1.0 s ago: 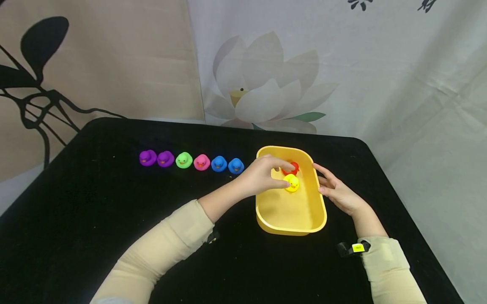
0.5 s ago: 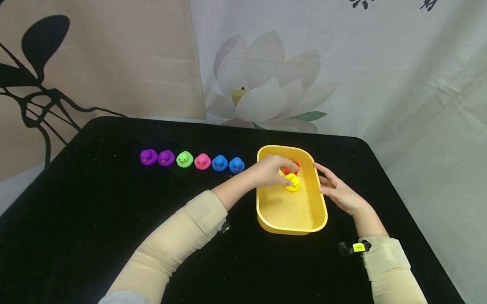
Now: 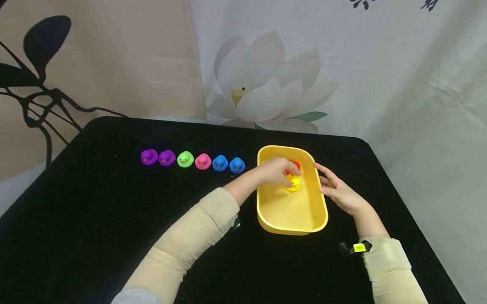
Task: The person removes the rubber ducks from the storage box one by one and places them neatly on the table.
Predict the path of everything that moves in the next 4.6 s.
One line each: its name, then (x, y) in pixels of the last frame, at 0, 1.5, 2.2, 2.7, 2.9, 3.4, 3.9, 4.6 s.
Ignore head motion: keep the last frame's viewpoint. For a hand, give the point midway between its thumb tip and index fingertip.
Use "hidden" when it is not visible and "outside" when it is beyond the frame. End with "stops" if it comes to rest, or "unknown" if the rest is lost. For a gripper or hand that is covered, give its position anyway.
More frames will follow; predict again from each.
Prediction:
yellow rubber duck: (293, 183) (294, 174) (291, 169) (275, 165) (264, 162) (228, 156) (196, 148) (165, 147)
left hand: (293, 180) (294, 171) (289, 165) (273, 161) (262, 160) (226, 152) (192, 144) (160, 144)

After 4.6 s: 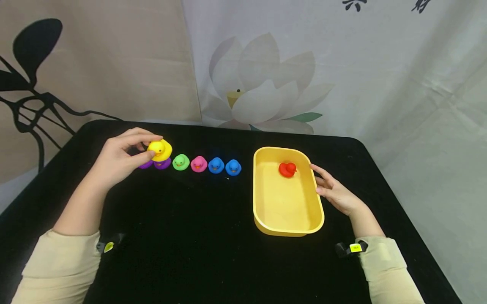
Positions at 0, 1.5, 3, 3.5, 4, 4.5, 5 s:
yellow rubber duck: (160, 150) (122, 150) (124, 158) stops
left hand: (155, 147) (115, 142) (116, 150) (117, 152) (116, 149) (122, 139) (142, 135)

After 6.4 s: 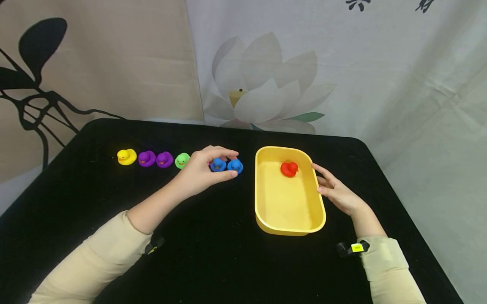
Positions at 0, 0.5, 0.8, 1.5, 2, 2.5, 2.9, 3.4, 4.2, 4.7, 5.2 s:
left hand: (232, 163) (260, 170) (274, 171) (290, 167) (292, 163) (292, 165) (291, 166) (291, 167) (292, 165) (292, 160) (291, 158)

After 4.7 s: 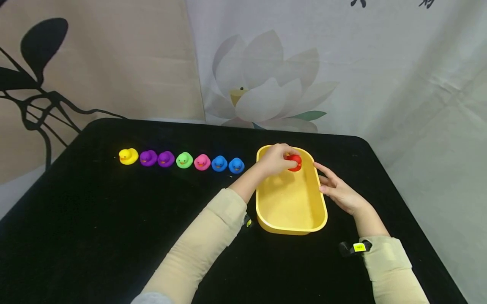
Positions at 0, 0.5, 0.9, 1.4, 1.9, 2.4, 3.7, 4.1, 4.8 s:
red rubber duck: (294, 163) (294, 161) (288, 160) (273, 159) (245, 158) (221, 157) (160, 151) (141, 149) (119, 146)
left hand: (293, 159) (293, 157) (287, 156) (272, 155) (243, 154) (217, 153) (153, 147) (136, 146) (113, 140)

